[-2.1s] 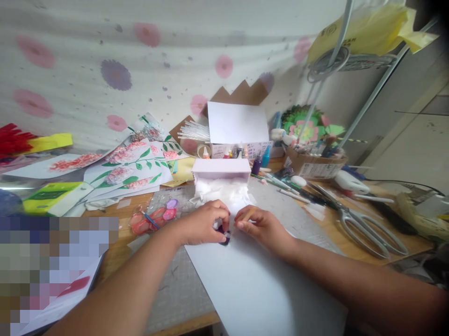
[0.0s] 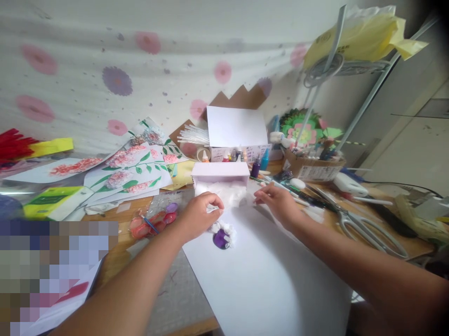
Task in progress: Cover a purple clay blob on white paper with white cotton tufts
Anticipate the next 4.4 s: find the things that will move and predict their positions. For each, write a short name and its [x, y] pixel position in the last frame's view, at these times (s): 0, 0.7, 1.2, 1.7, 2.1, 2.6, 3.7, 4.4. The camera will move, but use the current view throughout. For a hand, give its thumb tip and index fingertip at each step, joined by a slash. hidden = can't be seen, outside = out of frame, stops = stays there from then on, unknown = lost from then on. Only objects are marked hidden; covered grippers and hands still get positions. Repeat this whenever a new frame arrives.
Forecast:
thin wooden-handled craft tool: [258, 198] [245, 221] [239, 232] [239, 228] [239, 235] [237, 236] [258, 199] [256, 198]
small white cotton piece: [213, 209] [227, 237] [217, 262] [224, 251] hidden hidden hidden hidden
left hand: [222, 209]/[222, 210] [222, 238]/[222, 240] [216, 255]/[216, 261] [225, 244]/[222, 251] [229, 243]/[222, 249] [224, 244]/[223, 249] [222, 248]/[232, 246] [220, 234]/[222, 228]
right hand: [255, 191]/[256, 198] [235, 227]/[237, 235] [232, 232]/[234, 240] [235, 229]/[239, 237] [230, 242]/[231, 248] [229, 241]/[230, 249] [256, 196]/[256, 201] [254, 192]/[255, 200]

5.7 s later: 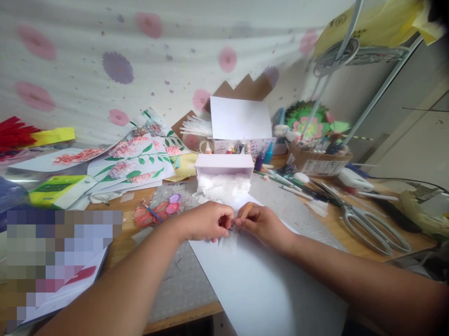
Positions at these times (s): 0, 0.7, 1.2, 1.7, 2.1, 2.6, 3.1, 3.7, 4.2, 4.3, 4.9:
thin wooden-handled craft tool: [242, 219] [240, 226] [240, 223] [241, 223] [254, 198] [241, 192] [241, 189] [241, 197] [238, 222] stops
purple clay blob: hidden hidden [227, 234] [227, 235] [224, 231] [221, 227] [221, 227] [221, 227] [221, 227] [221, 227] hidden
small white cotton piece: hidden hidden hidden hidden hidden hidden [210, 192] [214, 197] [224, 230] [221, 240] [226, 234]
left hand: [226, 235]/[226, 232] [227, 233]/[227, 229] [220, 237]/[223, 235] [223, 240]/[227, 238] [225, 241]/[229, 241] [210, 192]/[209, 194] [214, 194]/[214, 190] [213, 190]/[215, 191] [216, 230]/[215, 230] [216, 239]/[215, 238] [220, 234]/[220, 236]
right hand: [235, 221]/[240, 229] [232, 232]/[232, 239] [235, 225]/[237, 234] [233, 232]/[234, 237] [252, 194]/[251, 202] [238, 200]/[233, 201] [237, 191]/[234, 192] [236, 200]/[235, 202] [230, 228]/[231, 231] [231, 227]/[232, 229] [233, 225]/[234, 229]

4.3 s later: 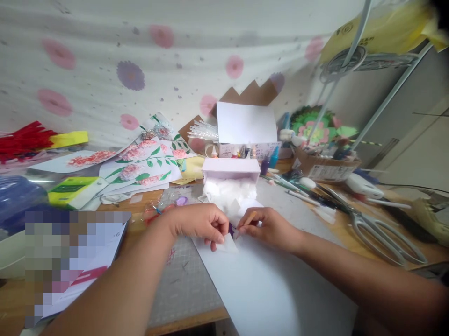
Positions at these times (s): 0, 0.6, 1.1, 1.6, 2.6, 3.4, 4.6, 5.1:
thin wooden-handled craft tool: [245, 226] [245, 224] [244, 231] [247, 230] [243, 225] [247, 211] [242, 222] [248, 230]
small white cotton piece: hidden hidden hidden hidden hidden hidden [225, 217] [234, 228]
left hand: [223, 243]/[222, 242] [226, 238]/[226, 240] [225, 237]/[229, 239] [225, 240]/[225, 239] [219, 245]/[228, 247] [220, 234]/[226, 237] [229, 206]/[220, 208] [230, 235]/[227, 236]
right hand: [239, 231]/[239, 233] [241, 229]/[242, 233] [236, 237]/[234, 242] [238, 236]/[236, 238] [238, 228]/[237, 232] [245, 215]/[241, 219] [236, 226]/[238, 230] [239, 240]/[238, 241]

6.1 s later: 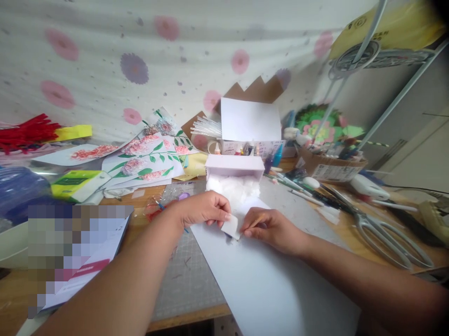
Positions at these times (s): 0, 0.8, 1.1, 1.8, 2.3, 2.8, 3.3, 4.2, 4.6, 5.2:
thin wooden-handled craft tool: [249, 227] [249, 214] [245, 218] [244, 221] [244, 222] [247, 222] [249, 223] [253, 219] [249, 211] [242, 220]
small white cotton piece: hidden hidden hidden hidden hidden [223, 206] [229, 226] stops
left hand: [233, 220]/[228, 222] [233, 227]/[229, 227] [236, 227]/[229, 227] [229, 227]/[229, 231] [228, 223]/[232, 228] [225, 213]/[225, 207] [234, 221]/[233, 218] [231, 222]/[234, 217] [236, 223]/[234, 219] [231, 223]/[233, 218]
right hand: [245, 235]/[248, 239] [247, 214]/[249, 220] [237, 225]/[240, 230] [239, 222]/[242, 229] [238, 225]/[238, 229] [240, 227]/[240, 232] [243, 228]/[242, 232] [244, 229]/[248, 233] [244, 214]/[248, 223] [237, 227]/[237, 231]

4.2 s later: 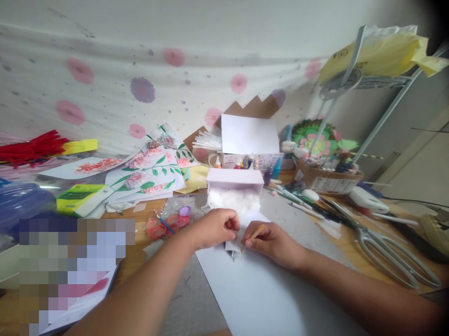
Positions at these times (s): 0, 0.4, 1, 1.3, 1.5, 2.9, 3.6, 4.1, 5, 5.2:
thin wooden-handled craft tool: [255, 235] [250, 227] [244, 236] [245, 234] [250, 225] [254, 218] [250, 245] [248, 231] [252, 232] [262, 210]
small white cotton piece: hidden hidden hidden hidden hidden [225, 216] [232, 243] [237, 245] [237, 247] hidden
left hand: [232, 237]/[236, 232] [237, 238]/[235, 234] [232, 238]/[235, 234] [229, 233]/[234, 232] [231, 234]/[236, 233] [225, 208]/[224, 210] [237, 236]/[236, 235] [235, 238]/[236, 238] [234, 245]/[236, 247] [233, 243]/[235, 248]
right hand: [245, 245]/[249, 249] [245, 230]/[249, 239] [239, 243]/[239, 247] [239, 237]/[242, 244] [246, 223]/[250, 231] [248, 219]/[247, 223] [242, 253]/[237, 254] [246, 235]/[247, 240] [247, 232]/[249, 239] [261, 210]/[258, 215]

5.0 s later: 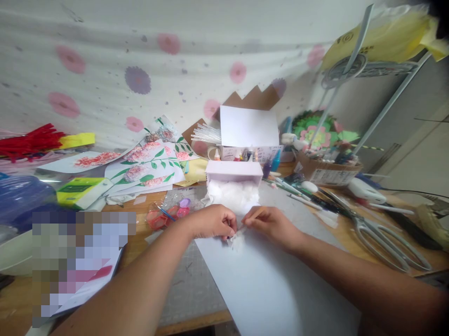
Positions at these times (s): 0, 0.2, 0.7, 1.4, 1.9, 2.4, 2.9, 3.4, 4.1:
thin wooden-handled craft tool: [250, 221] [260, 201] [247, 206] [247, 203] [249, 206] [250, 207] [257, 202] [247, 225] [256, 219]
small white cotton piece: hidden hidden hidden hidden [227, 204] [233, 210] [234, 213] [231, 220] [234, 230]
left hand: [232, 234]/[234, 236] [232, 233]/[233, 237] [220, 204]/[222, 207] [230, 207]/[231, 207] [230, 206]/[229, 204] [228, 208]/[232, 212] [233, 207]/[230, 207] [233, 213]/[232, 209] [231, 225]/[234, 223]
right hand: [245, 222]/[247, 228] [259, 201]/[257, 206] [245, 209]/[244, 214] [243, 198]/[241, 203] [248, 204]/[245, 209] [248, 207]/[246, 212] [257, 201]/[256, 207] [239, 229]/[236, 232] [246, 227]/[247, 232]

